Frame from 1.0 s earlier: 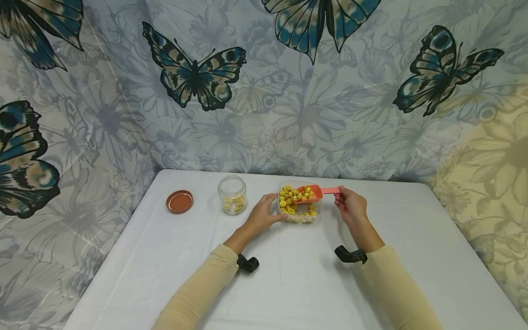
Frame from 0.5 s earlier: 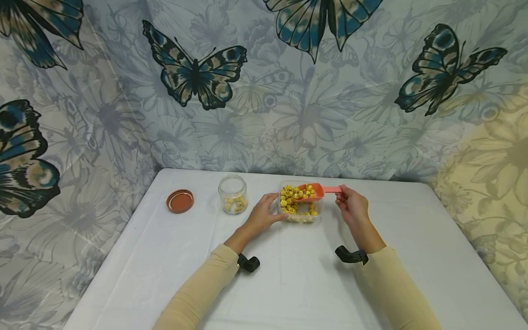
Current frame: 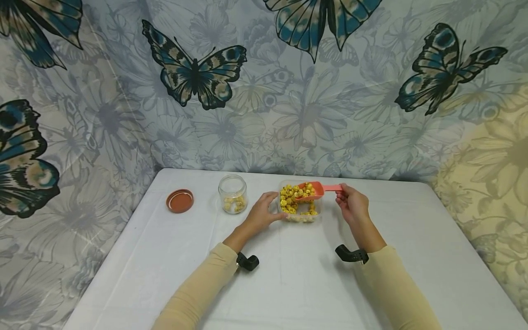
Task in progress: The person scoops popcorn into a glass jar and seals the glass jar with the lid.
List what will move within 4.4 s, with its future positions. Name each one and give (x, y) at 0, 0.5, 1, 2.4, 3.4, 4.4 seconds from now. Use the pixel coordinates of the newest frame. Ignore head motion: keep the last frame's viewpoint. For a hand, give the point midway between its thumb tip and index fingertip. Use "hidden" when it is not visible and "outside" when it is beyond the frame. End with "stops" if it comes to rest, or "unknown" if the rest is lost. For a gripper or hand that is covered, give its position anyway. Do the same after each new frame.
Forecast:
pink plastic scoop: (316, 190) (316, 189) (313, 184) (299, 175) (281, 172) (265, 176)
left hand: (291, 204) (288, 200) (286, 197) (275, 183) (253, 179) (241, 181)
right hand: (349, 184) (349, 182) (345, 178) (332, 169) (315, 165) (299, 169)

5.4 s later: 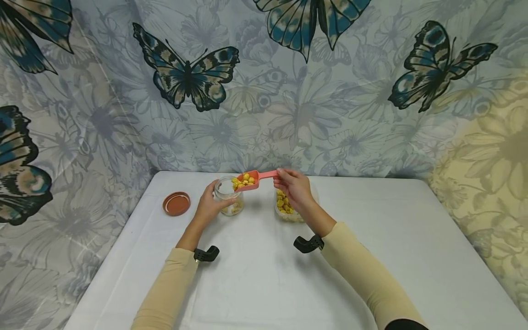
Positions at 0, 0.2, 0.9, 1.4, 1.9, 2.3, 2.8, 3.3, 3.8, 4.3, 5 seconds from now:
pink plastic scoop: (253, 179) (250, 178) (246, 174) (248, 175) (249, 175) (251, 173) (253, 168) (258, 164) (265, 164) (271, 168) (282, 170)
left hand: (233, 189) (233, 189) (233, 189) (233, 189) (233, 189) (233, 190) (233, 189) (232, 189) (232, 185) (234, 182) (241, 181)
right hand: (285, 169) (281, 167) (268, 155) (273, 156) (277, 157) (281, 156) (287, 153) (293, 150) (302, 150) (308, 154) (320, 157)

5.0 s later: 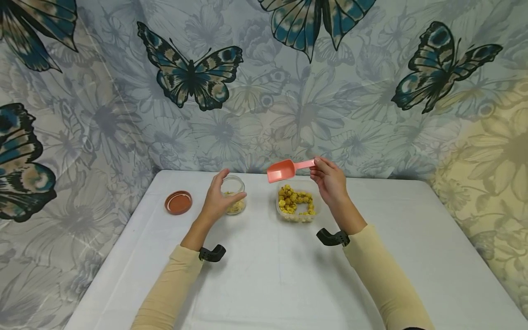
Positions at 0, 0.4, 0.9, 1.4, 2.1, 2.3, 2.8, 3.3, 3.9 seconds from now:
pink plastic scoop: (285, 170) (289, 171) (296, 172) (300, 174) (305, 178) (307, 180) (308, 182) (312, 185) (310, 186)
left hand: (243, 181) (249, 181) (259, 182) (265, 185) (274, 192) (276, 193) (282, 199) (287, 201) (290, 203)
right hand: (323, 157) (328, 158) (334, 160) (339, 162) (342, 167) (343, 168) (343, 169) (341, 168) (322, 172)

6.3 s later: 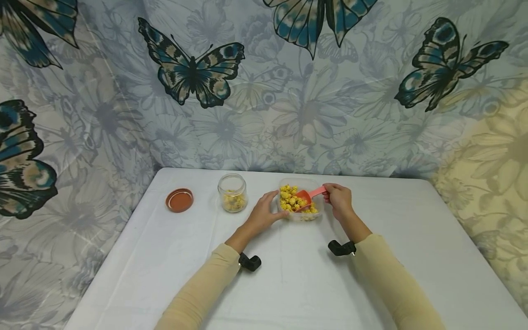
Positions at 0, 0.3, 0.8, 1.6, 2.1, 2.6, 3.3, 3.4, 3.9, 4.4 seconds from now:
pink plastic scoop: (307, 197) (308, 196) (311, 195) (313, 193) (313, 192) (313, 189) (311, 187) (312, 187) (310, 185) (308, 183)
right hand: (334, 185) (337, 185) (343, 186) (345, 183) (346, 182) (345, 180) (345, 177) (345, 177) (344, 175) (341, 172)

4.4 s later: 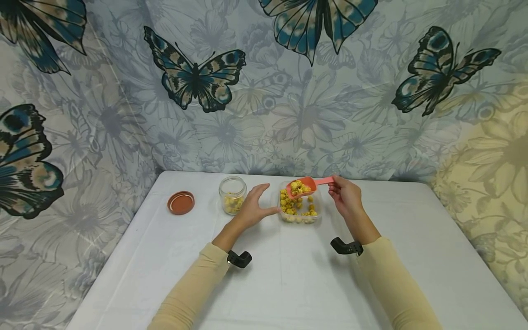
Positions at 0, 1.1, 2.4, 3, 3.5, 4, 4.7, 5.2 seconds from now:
pink plastic scoop: (308, 185) (299, 179) (278, 177) (268, 177) (261, 179) (258, 179) (251, 177) (250, 176)
left hand: (281, 196) (275, 188) (255, 182) (243, 182) (238, 185) (237, 189) stops
right hand: (340, 175) (333, 169) (312, 168) (302, 170) (295, 171) (291, 172) (280, 163) (277, 160)

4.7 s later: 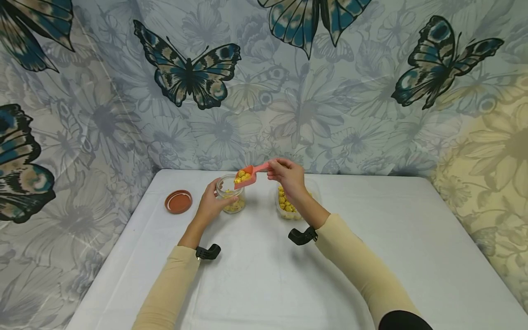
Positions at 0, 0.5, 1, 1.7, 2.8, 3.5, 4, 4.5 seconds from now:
pink plastic scoop: (248, 175) (247, 175) (250, 175) (250, 176) (259, 173) (272, 172) (283, 172) (290, 177)
left hand: (235, 187) (235, 187) (235, 188) (235, 188) (235, 185) (241, 179) (255, 181) (266, 189)
right hand: (277, 160) (274, 158) (281, 160) (283, 163) (295, 162) (309, 156) (318, 152) (322, 155)

